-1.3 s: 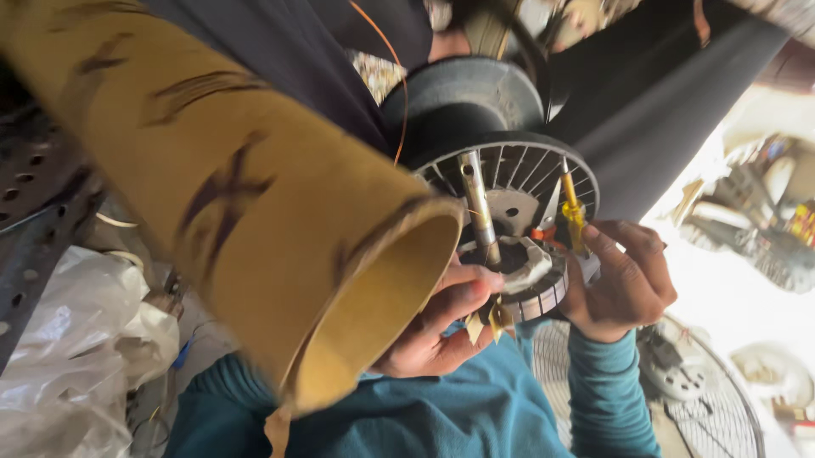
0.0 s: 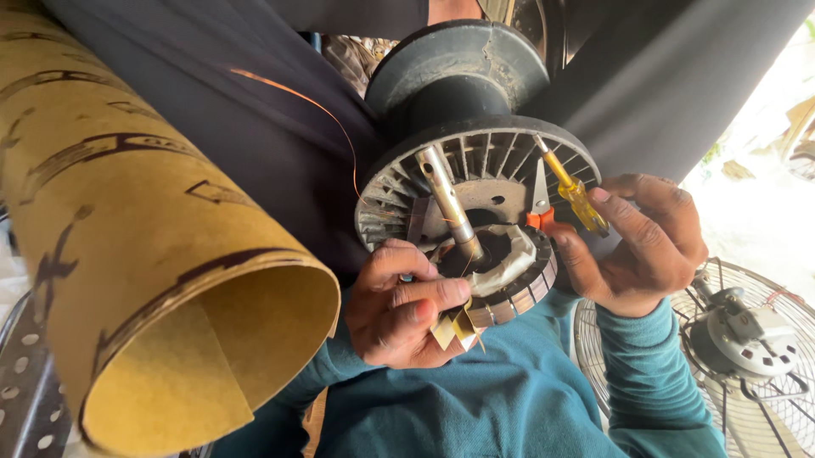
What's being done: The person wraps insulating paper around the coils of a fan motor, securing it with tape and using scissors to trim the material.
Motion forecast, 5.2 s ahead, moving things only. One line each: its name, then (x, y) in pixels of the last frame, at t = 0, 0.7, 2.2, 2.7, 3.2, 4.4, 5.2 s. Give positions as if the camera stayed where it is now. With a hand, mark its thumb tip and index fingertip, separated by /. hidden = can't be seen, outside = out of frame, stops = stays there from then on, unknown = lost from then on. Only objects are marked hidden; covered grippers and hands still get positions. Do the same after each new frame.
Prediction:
roll of yellow-brown insulating paper: (121, 216) (121, 216) (121, 216) (121, 216) (121, 216) (102, 150) (193, 218)
fan motor stator with shaft: (488, 270) (501, 279) (501, 313) (486, 309) (476, 313) stops
left hand: (487, 327)/(429, 300) (476, 321)/(420, 304) (457, 339)/(429, 323) (452, 332)/(419, 323) (362, 277)/(338, 192) (344, 141)/(340, 121) (383, 211)/(392, 204)
right hand: (561, 223)/(600, 189) (541, 290)/(569, 242) (553, 296)/(587, 260) (529, 310)/(568, 278) outside/(666, 456) (413, 351)/(398, 342) (521, 276)/(483, 258)

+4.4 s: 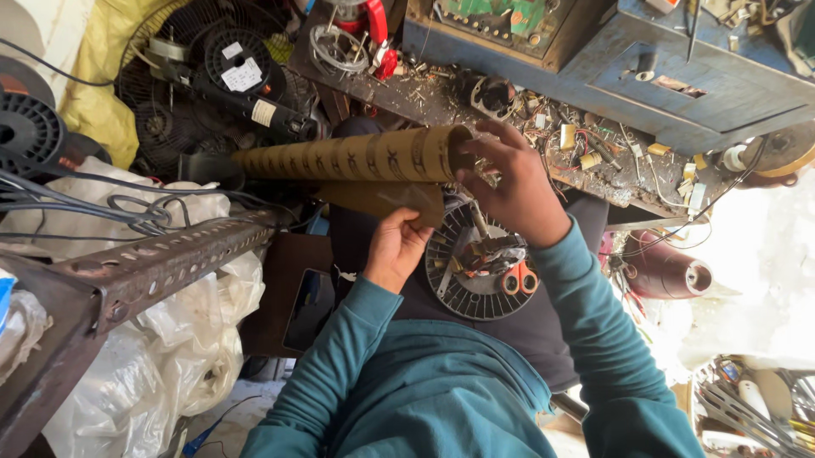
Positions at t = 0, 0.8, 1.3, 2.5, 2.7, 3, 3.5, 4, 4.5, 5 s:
roll of yellow-brown insulating paper: (357, 158) (378, 177) (395, 170) (401, 198) (413, 192) (419, 186) stops
left hand: (414, 212)/(414, 202) (435, 221)/(440, 219) (428, 231)/(429, 230) (419, 249)/(424, 245) (434, 246)/(431, 237) (442, 251)/(428, 239) (444, 236)/(437, 229) (440, 235)/(438, 228) (439, 230)/(439, 225) (437, 228)/(439, 222)
right hand: (463, 174)/(462, 145) (491, 152)/(480, 141) (497, 145)/(486, 139) (521, 217)/(525, 214) (534, 214)/(541, 210) (541, 208)/(546, 210) (542, 215)/(546, 214) (538, 211)/(541, 209) (532, 209)/(538, 210) (552, 223)/(562, 219)

